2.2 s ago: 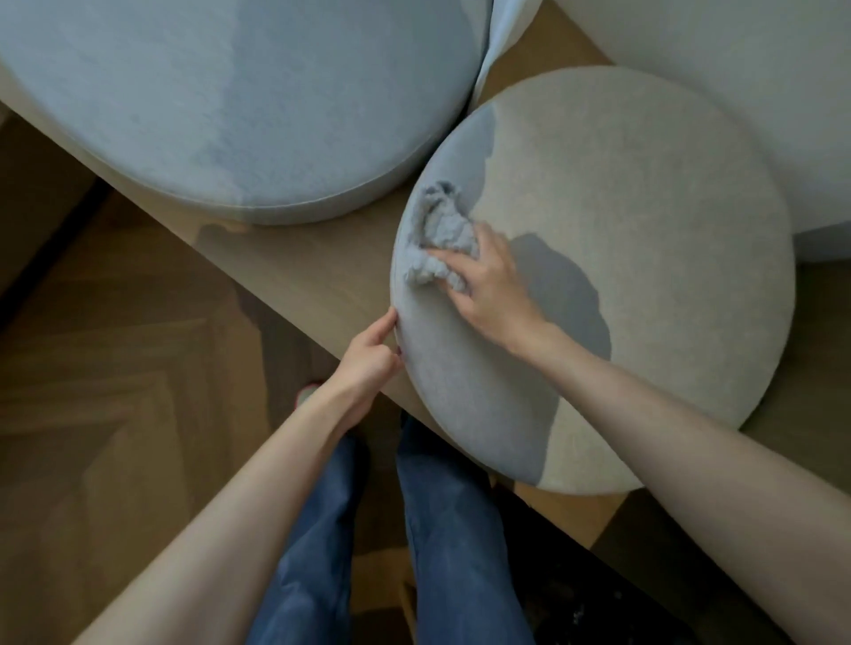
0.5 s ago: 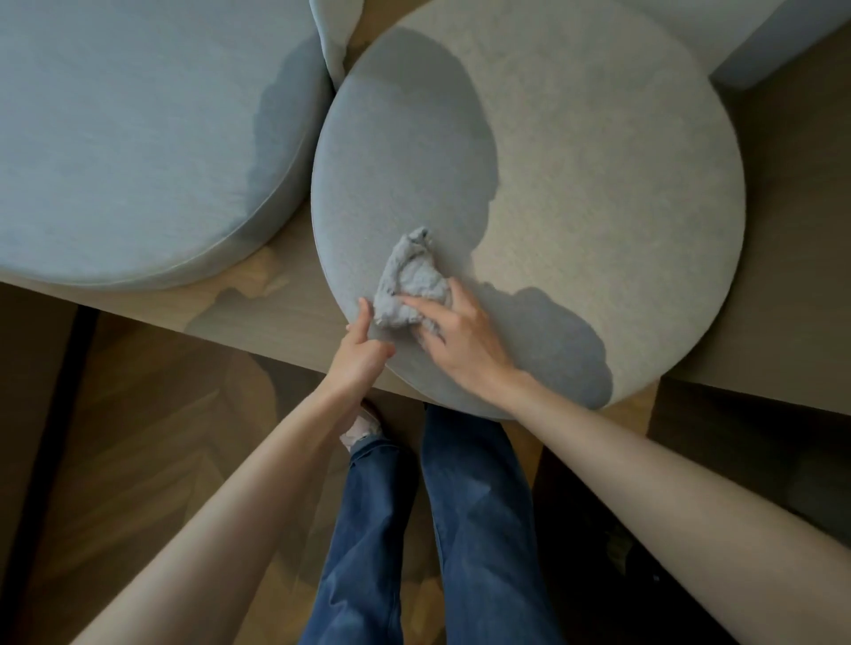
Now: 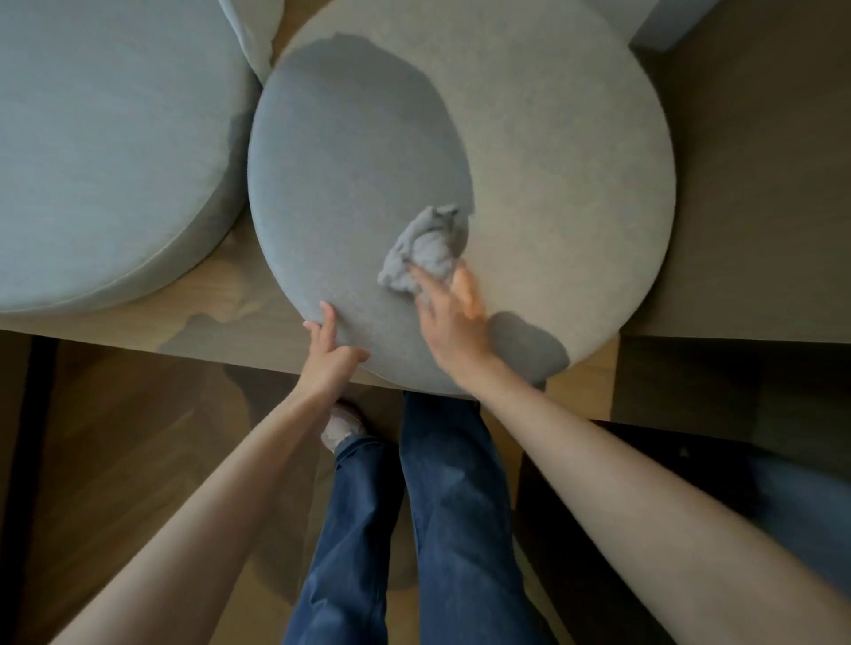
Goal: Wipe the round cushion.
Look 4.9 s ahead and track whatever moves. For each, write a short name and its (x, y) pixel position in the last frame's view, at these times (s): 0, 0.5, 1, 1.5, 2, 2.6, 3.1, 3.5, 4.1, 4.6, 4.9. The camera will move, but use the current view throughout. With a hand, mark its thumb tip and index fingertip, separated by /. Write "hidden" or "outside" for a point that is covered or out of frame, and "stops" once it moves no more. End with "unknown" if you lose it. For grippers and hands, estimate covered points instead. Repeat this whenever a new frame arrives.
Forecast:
gray cleaning cloth: (424, 250) (590, 194) (561, 235) (482, 302) (622, 287) (543, 317) (473, 363) (361, 290) (8, 188) outside outside
left hand: (361, 352)/(323, 299) (368, 345)/(322, 300) (365, 344)/(316, 297) (362, 343)/(318, 296) (359, 346)/(315, 300) (346, 338)/(317, 299) (346, 336)/(317, 304) (278, 322)/(285, 311) outside outside outside
right hand: (422, 287)/(412, 256) (572, 219)/(583, 190) (541, 275)/(546, 237) (470, 347)/(470, 310) (599, 307)/(611, 282) (512, 352)/(521, 315) (441, 388)/(452, 368) (349, 332)/(344, 302) outside outside outside

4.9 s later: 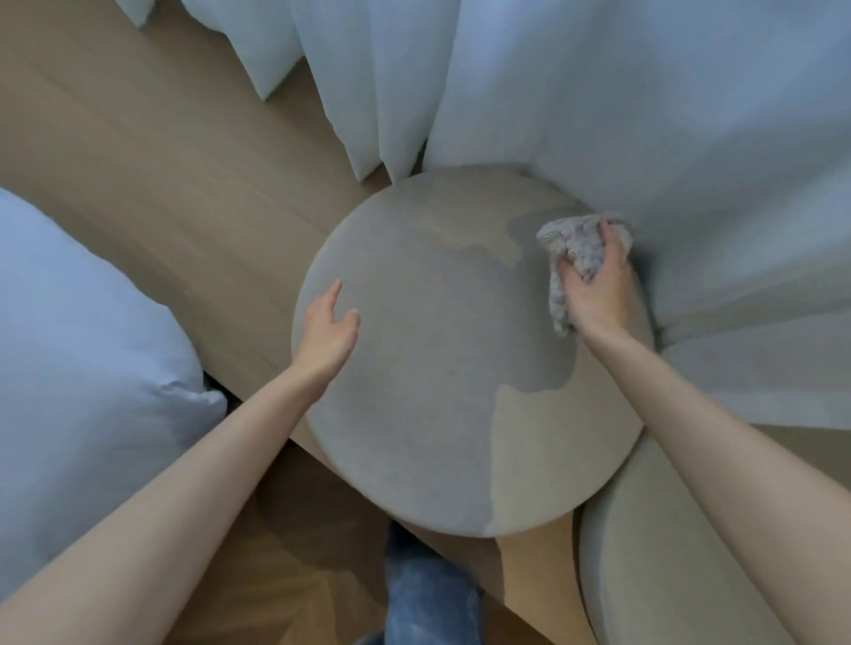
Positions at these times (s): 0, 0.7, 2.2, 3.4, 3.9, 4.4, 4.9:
gray cleaning cloth: (580, 250) (398, 176) (318, 240) (363, 236) (507, 208) (608, 227) (660, 263)
left hand: (352, 309)/(336, 276) (378, 291)/(334, 241) (339, 341)/(293, 301) (331, 361)/(303, 308) (373, 351)/(356, 294) (418, 344)/(390, 301) (468, 369)/(453, 317)
right hand: (562, 252)/(602, 219) (403, 192)/(393, 177) (333, 260)/(313, 250) (382, 260)/(357, 248) (493, 237)/(491, 217) (593, 257)/(592, 235) (647, 287)/(646, 265)

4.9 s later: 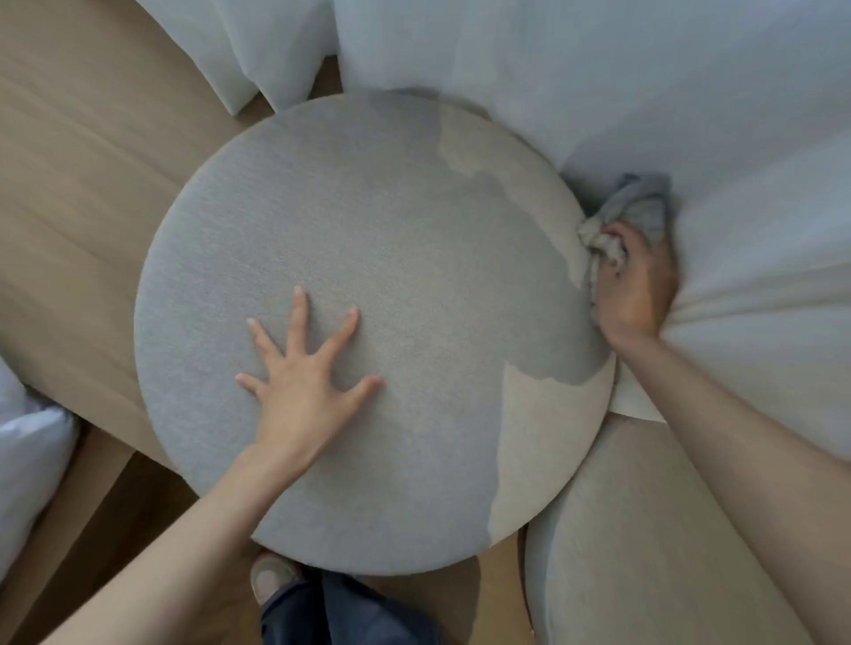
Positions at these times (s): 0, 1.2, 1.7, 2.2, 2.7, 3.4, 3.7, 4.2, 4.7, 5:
gray cleaning cloth: (625, 223) (554, 401) (592, 432) (341, 529) (349, 483) (390, 330) (268, 495) (292, 338) (298, 195) (181, 431)
left hand: (377, 374)/(354, 305) (394, 445)/(398, 374) (291, 478)/(262, 407) (238, 494)/(162, 432) (201, 476)/(132, 423) (166, 406)/(118, 366) (145, 425)/(98, 384) (128, 405)/(119, 371) (71, 392)/(128, 378) (60, 396)/(133, 380)
right hand: (608, 255)/(607, 226) (535, 459)/(524, 430) (568, 466)/(599, 419) (347, 574)/(322, 533) (347, 530)/(342, 478) (383, 368)/(384, 334) (295, 522)/(262, 502) (307, 380)/(284, 354) (293, 207)/(291, 177) (212, 457)/(187, 446)

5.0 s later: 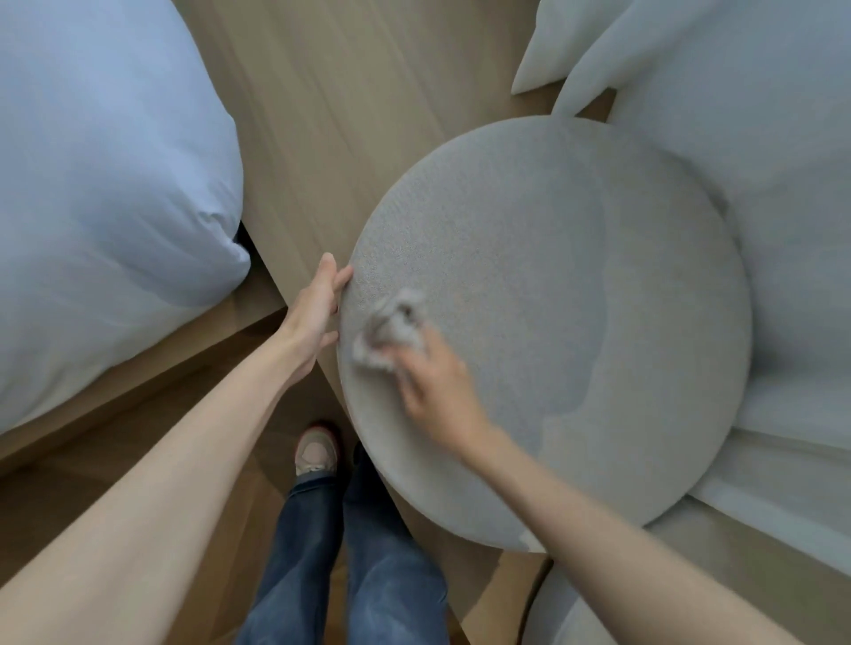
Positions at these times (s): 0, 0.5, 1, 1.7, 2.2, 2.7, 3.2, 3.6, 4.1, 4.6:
gray cleaning cloth: (390, 330) (558, 126) (350, 292) (523, 601) (529, 559) (419, 537) (536, 547) outside (429, 550) (326, 553)
left hand: (327, 253)/(355, 266) (318, 261)/(353, 270) (311, 286)/(360, 288) (406, 482)/(417, 430) (409, 505)/(436, 454) (388, 520)/(442, 480) (422, 536)/(479, 505) (433, 548)/(479, 505) (411, 536)/(467, 502) (245, 505)/(282, 451)
right hand: (404, 363)/(386, 344) (553, 136)/(543, 113) (358, 329)/(352, 322) outside/(509, 607) (488, 571)/(513, 542) (416, 579)/(410, 538) (500, 559)/(528, 529) outside (418, 582)/(419, 537) (323, 592)/(342, 548)

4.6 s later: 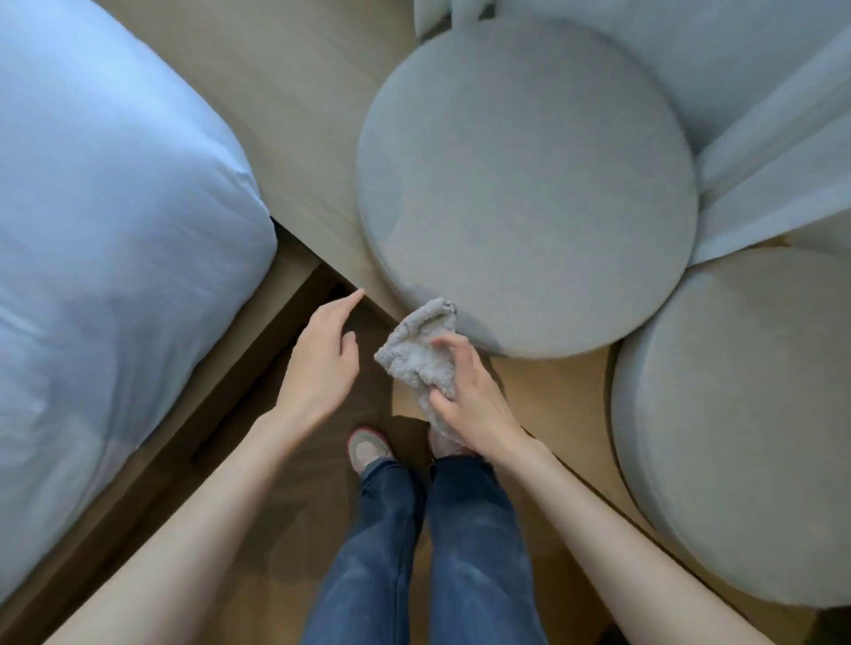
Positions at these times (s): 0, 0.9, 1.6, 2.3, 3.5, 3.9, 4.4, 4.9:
gray cleaning cloth: (420, 352) (312, 117) (337, 141) (301, 177) (500, 416) (686, 576) outside (824, 619)
left hand: (349, 332)/(359, 285) (303, 114)/(298, 94) (345, 156)/(356, 133) (326, 180)/(311, 154) (520, 410)/(499, 368) (719, 614)/(710, 521) (802, 605)/(827, 580) (745, 573)/(791, 563)
right hand: (430, 387)/(430, 338) (376, 86)/(388, 56) (391, 102)/(416, 66) (392, 102)/(413, 68) (545, 343)/(537, 320) (714, 552)/(690, 534) outside (837, 609)/(846, 601)

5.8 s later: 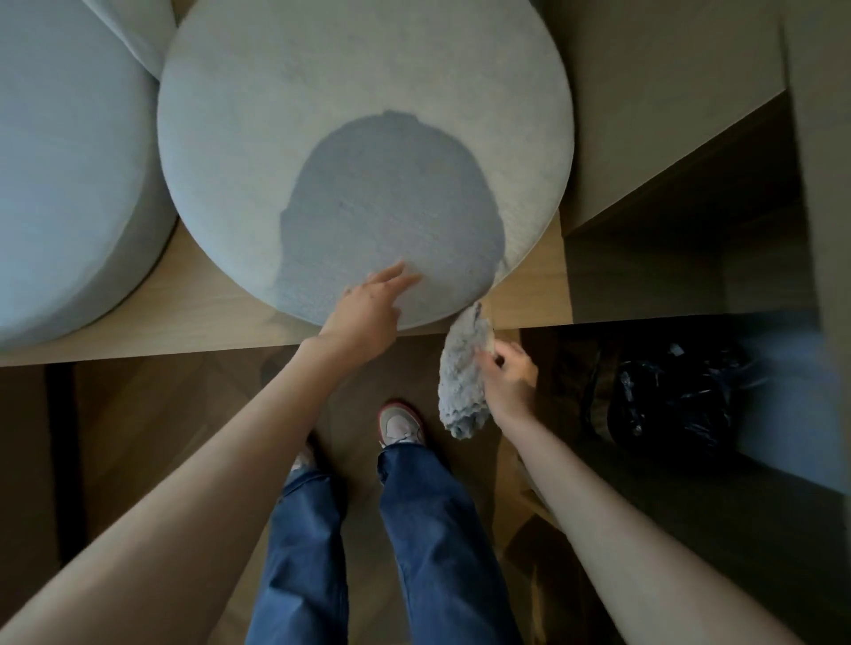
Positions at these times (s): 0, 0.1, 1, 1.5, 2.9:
right hand: (478, 348)/(474, 358) (494, 348)/(490, 347) unknown

